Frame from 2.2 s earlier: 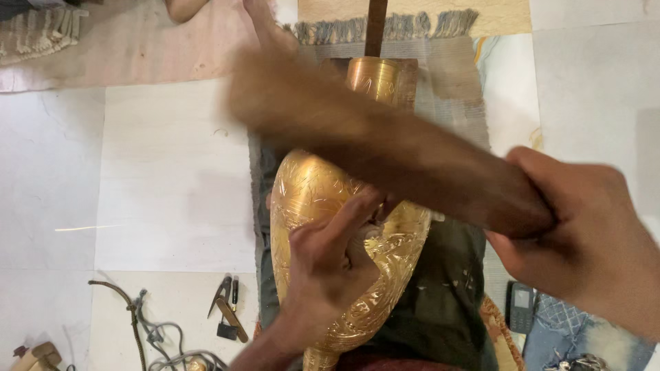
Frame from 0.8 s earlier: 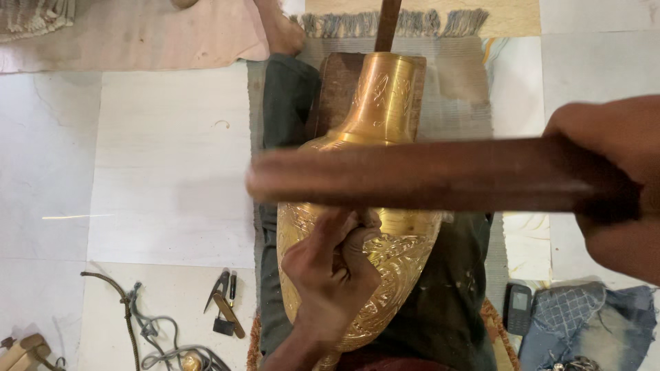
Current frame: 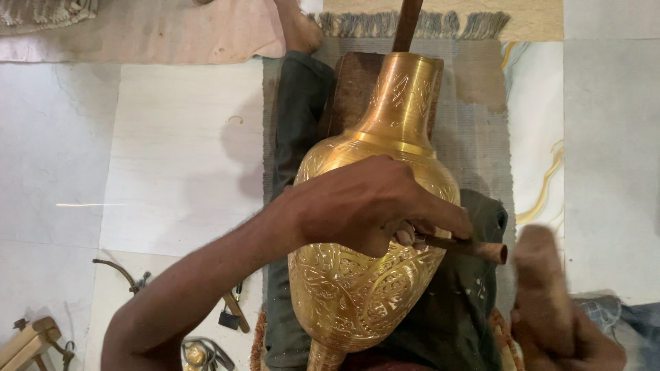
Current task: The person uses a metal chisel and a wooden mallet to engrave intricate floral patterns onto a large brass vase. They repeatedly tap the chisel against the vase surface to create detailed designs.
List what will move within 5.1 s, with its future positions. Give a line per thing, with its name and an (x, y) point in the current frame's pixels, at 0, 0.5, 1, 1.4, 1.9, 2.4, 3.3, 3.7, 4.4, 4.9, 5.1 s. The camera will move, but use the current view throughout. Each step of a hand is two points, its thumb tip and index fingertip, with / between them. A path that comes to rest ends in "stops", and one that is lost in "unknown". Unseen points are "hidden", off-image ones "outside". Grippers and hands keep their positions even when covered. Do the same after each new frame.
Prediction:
wooden mallet: (543, 299) (542, 116) (493, 126) (552, 240) (633, 318) (633, 333) (564, 192) (540, 138) (498, 113) (602, 302) (594, 310)
metal chisel: (462, 245) (341, 192) (388, 194) (442, 223) (464, 240) (461, 249) (420, 202) (366, 178) (410, 186) (462, 253) (471, 262)
left hand: (406, 226)/(476, 237) (358, 207)/(342, 173) (370, 209)/(383, 180) (406, 212)/(459, 202) (397, 225)/(470, 227) (395, 232)/(463, 237) (377, 232)/(418, 185) (362, 199)/(356, 170) (365, 215)/(392, 179) (408, 238)/(467, 240) (417, 238)/(475, 250)
right hand: (519, 314)/(535, 300) (547, 224)/(555, 195) (525, 203)/(540, 182) (560, 288)/(582, 296) (567, 306)/(580, 309) (556, 318)/(562, 311) (575, 257)/(592, 238) (546, 205)/(558, 180) (568, 176)/(581, 180) (579, 298)/(592, 309) (563, 307)/(576, 319)

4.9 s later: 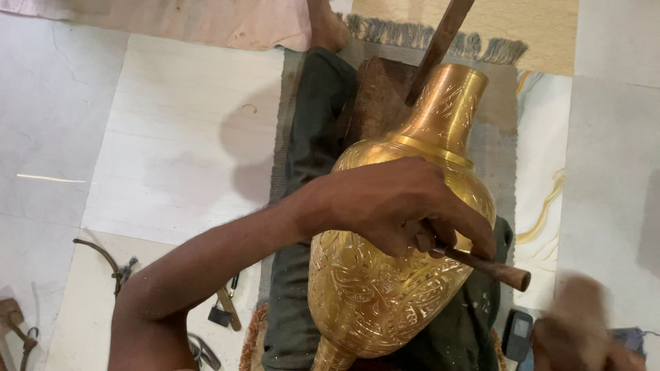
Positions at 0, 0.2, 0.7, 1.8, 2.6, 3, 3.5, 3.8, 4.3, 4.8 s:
wooden mallet: (577, 325) (569, 332) (564, 336) (546, 213) (647, 270) (609, 296) (595, 73) (613, 92) (639, 255) (601, 269)
metal chisel: (483, 266) (489, 276) (492, 279) (407, 177) (469, 211) (486, 248) (397, 177) (412, 178) (466, 207) (480, 228)
left hand: (425, 247)/(491, 254) (432, 248)/(496, 264) (449, 252)/(507, 273) (397, 210)/(407, 173) (424, 211)/(468, 200) (443, 235)/(493, 239) (389, 206)/(396, 165) (379, 207)/(401, 166) (406, 210)/(456, 193) (425, 217)/(474, 213)
right hand: (557, 319)/(568, 331) (542, 326)/(553, 338) (540, 330)/(552, 344) (497, 268)/(515, 253) (570, 277)/(591, 264) (571, 308)/(595, 300) (566, 215)/(586, 199) (549, 184)/(565, 168) (571, 243)/(585, 243) (587, 311)/(611, 293)

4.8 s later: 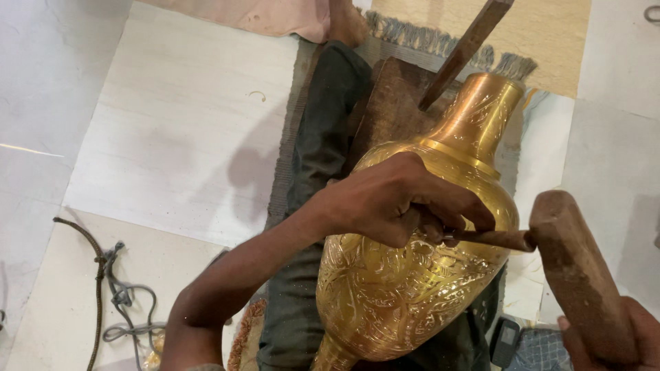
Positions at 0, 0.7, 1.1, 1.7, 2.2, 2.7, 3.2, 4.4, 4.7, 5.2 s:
wooden mallet: (583, 283) (627, 355) (641, 96) (450, 123) (355, 79) (450, 100) (477, 154) (490, 132) (454, 145) (559, 222)
metal chisel: (490, 238) (492, 276) (451, 188) (383, 179) (395, 181) (427, 180) (437, 198) (426, 179) (411, 187) (382, 142)
left hand: (433, 223)/(486, 223) (447, 243)/(506, 264) (410, 221)/(436, 178) (393, 208)/(373, 164) (398, 203)/(393, 167) (395, 214)/(426, 169) (397, 213)/(438, 178) (389, 211)/(413, 174) (397, 195)/(413, 163) (386, 157)/(396, 133)
right hand: (567, 322)/(589, 307) (573, 319)/(580, 330) (580, 243)/(591, 237) (529, 199)/(531, 148) (507, 136)/(491, 102) (549, 185)/(539, 152) (555, 213)/(565, 192) (574, 200)/(566, 175) (555, 197)/(548, 167) (528, 266)/(542, 249)

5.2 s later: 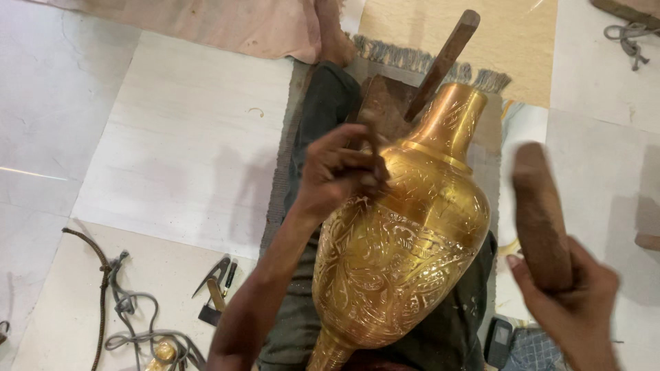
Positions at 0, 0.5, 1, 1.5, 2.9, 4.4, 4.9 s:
wooden mallet: (540, 222) (457, 299) (477, 264) (497, 265) (466, 282) (571, 310) (443, 273)
metal chisel: (371, 149) (292, 213) hidden hidden (272, 244) (404, 299) (417, 300)
engraved brass vase: (402, 223) (392, 213) (394, 212) (394, 216) (410, 213) stops
left hand: (375, 163)/(383, 141) (293, 206)/(305, 207) (308, 183)/(333, 182) (308, 192)/(329, 185) (281, 267)/(280, 258) (366, 288)/(399, 280) (363, 288)/(388, 283)
right hand: (515, 265)/(527, 248) (429, 300)/(432, 298) (417, 272)/(430, 270) (423, 279)/(434, 276) (431, 313)/(444, 300) (493, 328)/(510, 309) (517, 346)/(517, 309)

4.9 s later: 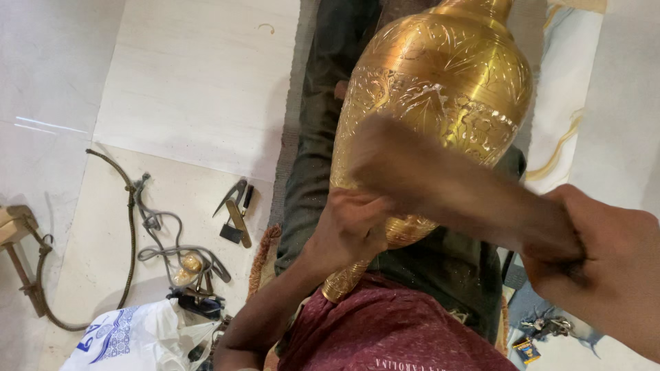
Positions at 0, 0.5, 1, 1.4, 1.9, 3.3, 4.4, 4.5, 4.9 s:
wooden mallet: (464, 196) (462, 196) (557, 220) (631, 299) (616, 324) (553, 275) (581, 283) (604, 295) (521, 259)
metal chisel: (435, 217) (448, 219) (462, 222) (481, 246) (482, 250) (476, 243) (466, 232) (459, 229) (410, 176)
left hand: (379, 208)/(405, 199) (376, 209)/(400, 185) (405, 208)/(463, 206) (424, 207)/(476, 231) (433, 211)/(482, 240) (422, 212)/(477, 232) (411, 211)/(463, 216) (414, 212)/(455, 216) (401, 202)/(415, 161)
right hand: (538, 263)/(541, 229) (534, 256)/(543, 228) (479, 259)/(490, 260) (518, 278)/(535, 277) (536, 289)/(548, 293) (512, 270)/(515, 274) (557, 283)/(573, 281) (563, 296)/(578, 279) (435, 291)/(451, 281)

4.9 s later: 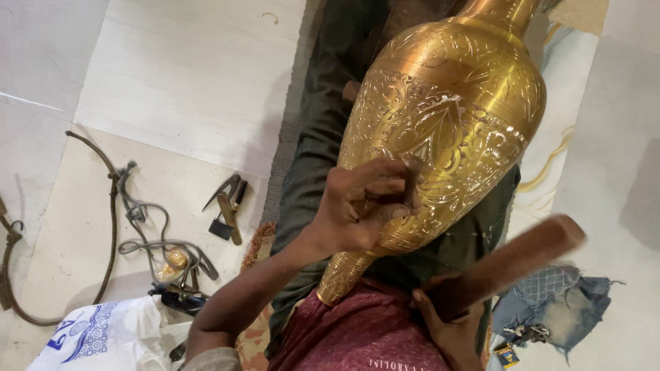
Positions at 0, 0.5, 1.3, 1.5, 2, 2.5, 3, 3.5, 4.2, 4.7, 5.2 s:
wooden mallet: (505, 268) (560, 211) (427, 191) (426, 183) (511, 231) (546, 271) (549, 283) (544, 249) (524, 230) (538, 225) (585, 207)
metal chisel: (411, 183) (426, 211) (441, 227) (444, 231) (453, 241) (465, 245) (465, 239) (460, 232) (455, 223) (448, 220) (436, 212)
left hand: (400, 209)/(419, 169) (383, 202)/(421, 196) (365, 220)/(389, 198) (372, 197)/(382, 185) (391, 217)/(449, 220) (417, 214)/(463, 231) (406, 221)/(469, 225) (404, 226)/(459, 219) (394, 213)/(457, 210) (398, 217)/(443, 205) (379, 204)/(425, 200)
right hand: (421, 295)/(437, 286) (489, 262)/(509, 254) (497, 253)/(508, 219) (491, 251)/(492, 212) (450, 275)/(463, 263) (472, 281)/(484, 279) (497, 279)/(520, 277) (501, 277)/(520, 274) (510, 268)/(530, 253) (503, 263)/(523, 245) (500, 254)/(521, 238)

